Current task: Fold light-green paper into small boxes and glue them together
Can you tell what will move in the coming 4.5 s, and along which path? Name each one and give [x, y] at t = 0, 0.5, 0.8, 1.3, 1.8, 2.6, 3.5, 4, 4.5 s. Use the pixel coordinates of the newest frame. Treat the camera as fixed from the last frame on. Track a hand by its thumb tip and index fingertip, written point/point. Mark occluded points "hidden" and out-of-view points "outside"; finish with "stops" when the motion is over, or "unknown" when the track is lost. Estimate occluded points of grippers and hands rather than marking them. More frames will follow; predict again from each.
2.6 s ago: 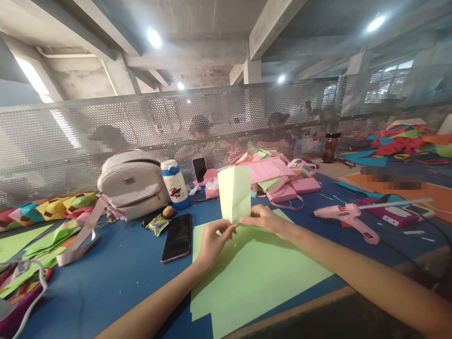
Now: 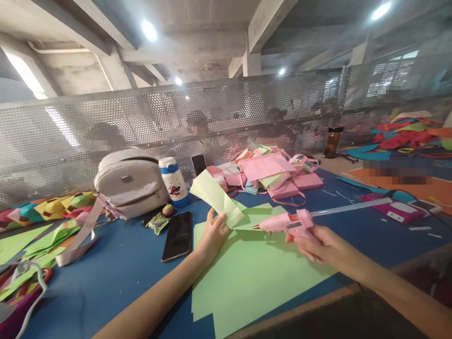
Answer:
pink hot glue gun: [293, 226] [270, 229] [268, 229] [269, 229] [271, 228] [281, 229] [290, 231] [293, 235] [291, 239]
right hand: [293, 236]/[296, 251] [270, 239]/[280, 256] [268, 239]/[280, 257] [269, 239]/[285, 260] [271, 239]/[290, 262] [280, 238]/[301, 264] [289, 240]/[313, 267] [291, 244]/[311, 264] [291, 252]/[305, 267]

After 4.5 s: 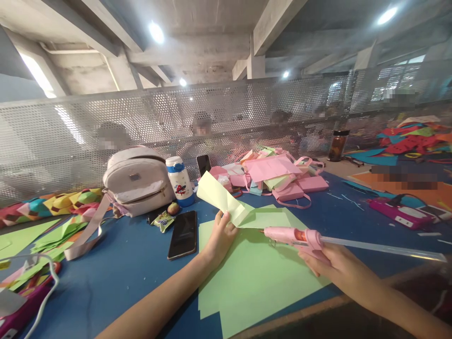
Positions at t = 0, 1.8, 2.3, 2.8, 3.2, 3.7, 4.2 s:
pink hot glue gun: [299, 239] [365, 217] stops
left hand: [229, 209]/[231, 201] [227, 208]/[232, 203] [228, 208]/[232, 204] [228, 209]/[233, 202] [231, 210]/[233, 202] [235, 213]/[235, 201] [237, 215]/[235, 200]
right hand: [298, 253]/[312, 268] [362, 219]/[373, 237] [390, 251]/[375, 230] [268, 224]/[268, 223] [265, 213]/[267, 217] [266, 212]/[268, 216] [265, 216]/[265, 218]

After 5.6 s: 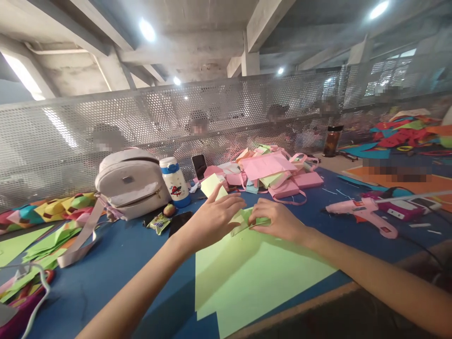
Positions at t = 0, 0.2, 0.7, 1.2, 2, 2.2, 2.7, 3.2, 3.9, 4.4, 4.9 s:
folded light-green paper box: [230, 209] [230, 218] [230, 228] [231, 228] [230, 212] [231, 204] stops
left hand: [239, 220]/[248, 209] [234, 223]/[235, 222] [236, 233]/[242, 238] [236, 235]/[243, 244] [233, 222]/[240, 210] [243, 240]/[237, 224] [234, 228]/[231, 220] [231, 227]/[232, 224] [231, 226]/[231, 225] [235, 230]/[235, 226] [244, 235]/[217, 199]

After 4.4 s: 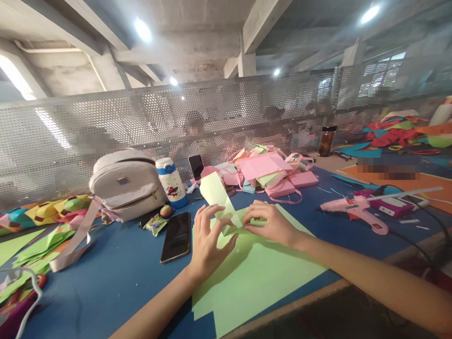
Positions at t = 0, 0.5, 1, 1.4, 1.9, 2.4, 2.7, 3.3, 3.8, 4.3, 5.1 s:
folded light-green paper box: [223, 202] [224, 202] [228, 201] [232, 204] [241, 212] [251, 213] [254, 215] stops
left hand: [231, 230]/[231, 226] [240, 234]/[212, 200] [235, 227]/[221, 204] [235, 229]/[224, 206] [240, 235]/[232, 212] [240, 237]/[236, 219] [239, 235]/[237, 220] [240, 236]/[237, 220] [241, 237]/[237, 220] [241, 237]/[236, 220] [244, 243]/[238, 219]
right hand: [243, 227]/[243, 228] [244, 224]/[244, 226] [242, 227]/[243, 228] [242, 234]/[241, 232] [244, 219]/[245, 239] [241, 233]/[237, 224] [241, 235]/[237, 227] [241, 236]/[234, 226] [241, 236]/[235, 225] [244, 234]/[239, 229] [242, 235]/[236, 224]

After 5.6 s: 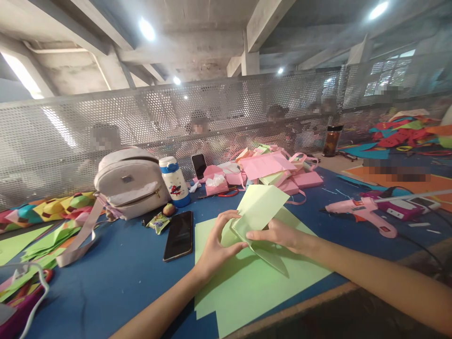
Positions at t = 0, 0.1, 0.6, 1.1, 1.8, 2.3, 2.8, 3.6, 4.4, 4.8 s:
folded light-green paper box: [258, 218] [258, 217] [261, 218] [261, 218] [253, 212] stops

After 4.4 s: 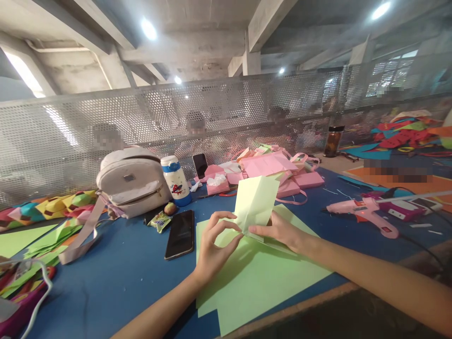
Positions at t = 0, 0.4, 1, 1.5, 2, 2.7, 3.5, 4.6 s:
folded light-green paper box: [256, 208] [256, 209] [256, 209] [256, 209] [260, 196] [266, 191] [255, 203] [250, 203]
left hand: [240, 233]/[240, 233] [244, 237]/[241, 227] [243, 237]/[242, 227] [250, 243]/[242, 225] [225, 221]/[230, 221] [232, 233]/[236, 235] [243, 237]/[238, 221] [241, 233]/[244, 220]
right hand: [248, 228]/[243, 220] [247, 228]/[242, 217] [245, 231]/[241, 219] [245, 230]/[242, 219] [248, 228]/[244, 225] [251, 212]/[251, 207] [245, 225]/[242, 221] [247, 218]/[241, 220]

